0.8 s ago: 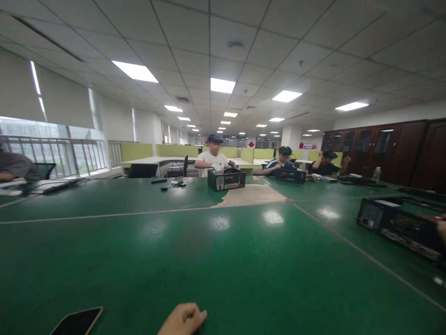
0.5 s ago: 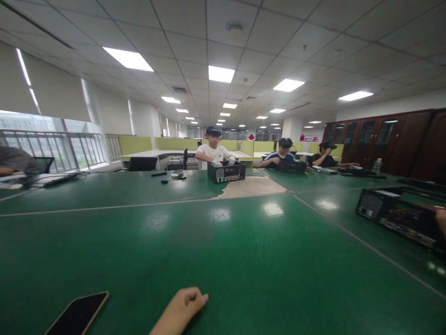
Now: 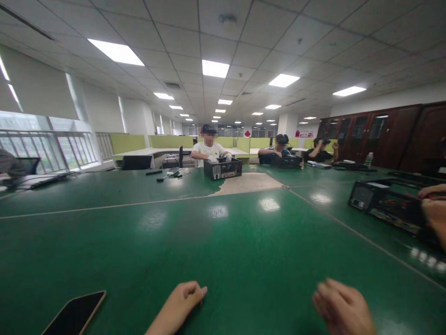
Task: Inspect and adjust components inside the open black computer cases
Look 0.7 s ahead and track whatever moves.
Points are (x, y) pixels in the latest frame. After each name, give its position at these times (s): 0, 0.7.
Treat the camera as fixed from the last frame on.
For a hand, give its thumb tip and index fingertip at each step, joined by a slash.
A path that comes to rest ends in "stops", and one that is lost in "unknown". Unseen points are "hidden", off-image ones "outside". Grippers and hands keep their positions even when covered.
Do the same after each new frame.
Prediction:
right hand: (318, 268)/(327, 289) (283, 213)/(291, 225)

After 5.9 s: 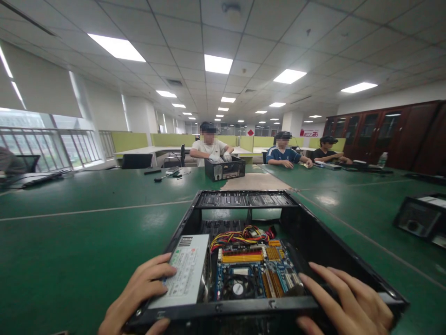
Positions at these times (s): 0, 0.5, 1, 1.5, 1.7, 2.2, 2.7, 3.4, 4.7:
black computer case with colorful motherboard and fan: (251, 270) (238, 228) (240, 226) (239, 224) (243, 221) (239, 217) (239, 216) (234, 216) (225, 177)
black computer case with white-labeled power supply: (425, 221) (425, 221) (425, 221) (396, 227) (387, 229) (370, 226) (345, 219) (338, 215) (354, 225)
left hand: (166, 313)/(167, 293) (188, 234)/(184, 231) (212, 227)/(206, 216) (210, 227)/(204, 217) (215, 226)/(207, 219) (210, 222)/(202, 214) (211, 219)/(202, 214) (211, 221)/(206, 212) (172, 277)/(178, 264)

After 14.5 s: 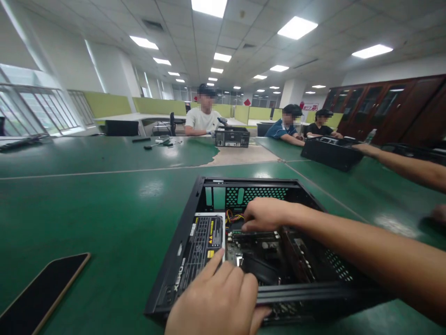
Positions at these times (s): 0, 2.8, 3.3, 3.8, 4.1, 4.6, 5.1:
black computer case with honeycomb vents: (261, 251) (263, 252) (242, 179) (230, 140) stops
left hand: (260, 298)/(247, 297) (255, 235)/(247, 222) unknown
right hand: (246, 236)/(250, 231) (269, 231)/(264, 218) unknown

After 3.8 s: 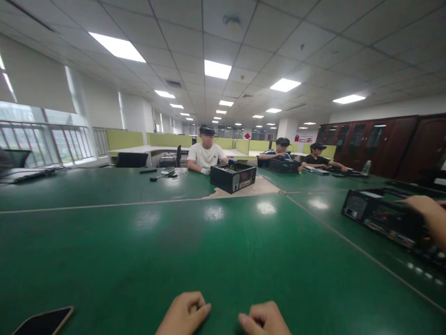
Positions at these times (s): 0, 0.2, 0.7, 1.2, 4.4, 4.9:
black computer case with silver heatsink: (390, 221) (390, 221) (390, 221) (390, 221) (277, 288) (281, 275)
right hand: (237, 318)/outside (237, 334)/outside (238, 333)/outside (238, 330)/outside (273, 269)/(269, 265) outside/(312, 334)

